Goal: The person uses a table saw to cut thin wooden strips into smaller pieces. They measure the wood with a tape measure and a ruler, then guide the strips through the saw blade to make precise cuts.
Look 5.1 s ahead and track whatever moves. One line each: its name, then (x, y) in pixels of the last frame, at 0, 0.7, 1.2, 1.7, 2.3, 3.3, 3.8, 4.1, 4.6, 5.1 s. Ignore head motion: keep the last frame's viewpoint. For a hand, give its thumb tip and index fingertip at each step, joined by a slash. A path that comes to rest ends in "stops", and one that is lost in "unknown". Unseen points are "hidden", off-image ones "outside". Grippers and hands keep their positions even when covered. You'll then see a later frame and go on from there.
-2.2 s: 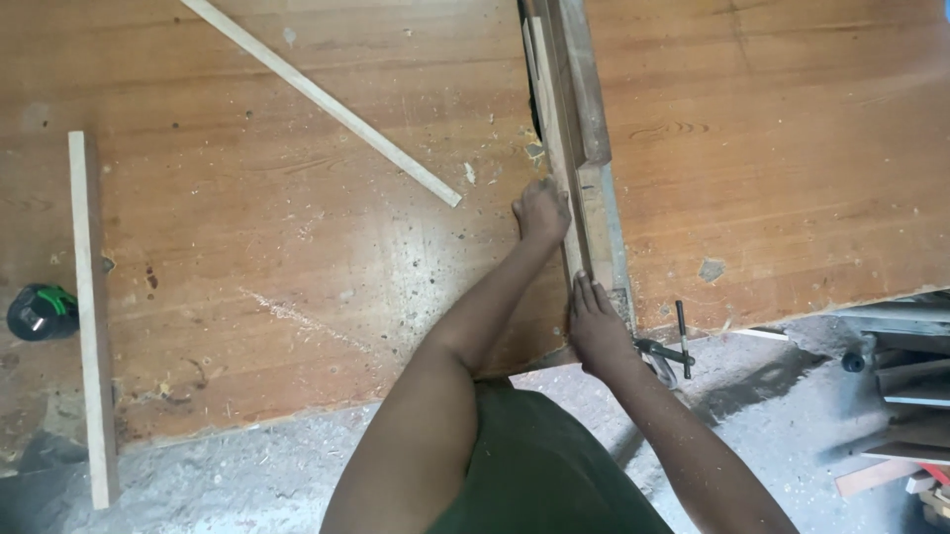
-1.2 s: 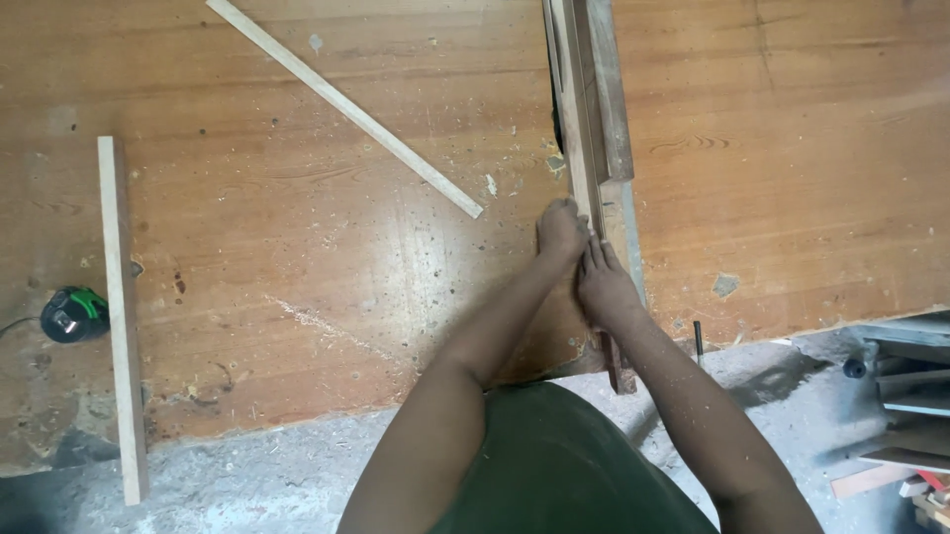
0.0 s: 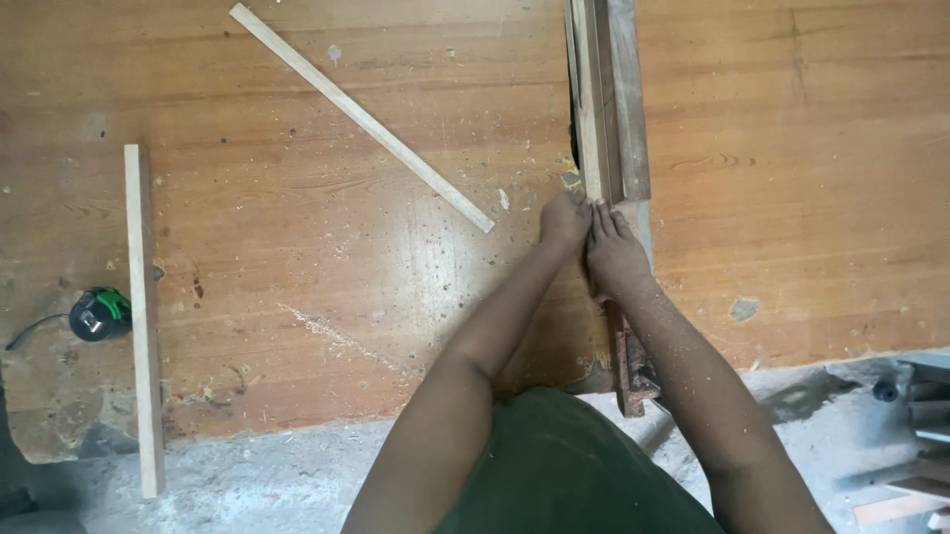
thick pale wooden strip: (589, 107) (585, 105) (584, 88) (588, 91) (622, 122) (655, 426) (600, 346) (605, 346) (604, 308) (598, 277)
left hand: (592, 201)/(590, 203) (591, 193)/(583, 190) (593, 170)/(584, 168) (596, 189)/(591, 192) (640, 197)/(637, 176) (622, 370)/(652, 357) (589, 292)/(573, 273) (603, 289)/(588, 265) (592, 248)/(582, 226) (597, 206)/(579, 192)
right hand: (599, 301)/(591, 228) (598, 252)/(591, 243) (589, 230)/(578, 208) (589, 246)/(586, 225) (641, 285)/(635, 261) outside (599, 467)/(609, 474) (604, 518)/(627, 470) (635, 492)/(614, 452) (635, 470)/(608, 421)

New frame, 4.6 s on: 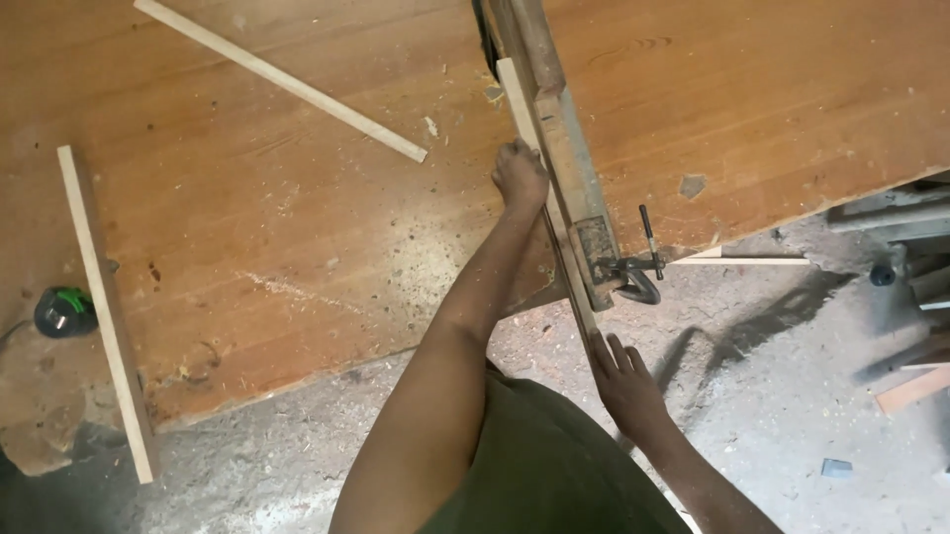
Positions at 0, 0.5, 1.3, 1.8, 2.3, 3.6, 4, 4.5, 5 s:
thick pale wooden strip: (552, 208) (541, 181) (531, 137) (525, 121) (515, 83) (506, 52) (506, 42) (499, 28) (492, 12)
thin wooden strip with a knot: hidden hidden hidden hidden hidden hidden (467, 17) (242, 21) (242, 21)
left hand: (530, 156)/(517, 138) (527, 116)/(509, 109) (516, 83)/(498, 75) (529, 120)/(512, 107) (523, 92)/(504, 79) (526, 105)/(518, 97) (517, 103)/(508, 96) (450, 82)/(433, 76) (534, 86)/(523, 101)
right hand: (621, 378)/(590, 342) (615, 356)/(580, 316) (589, 325)/(567, 271) (584, 311)/(563, 264) (575, 274)/(554, 226) (557, 205)/(542, 178) (556, 207)/(537, 172) (561, 205)/(535, 162) (546, 194)/(531, 157)

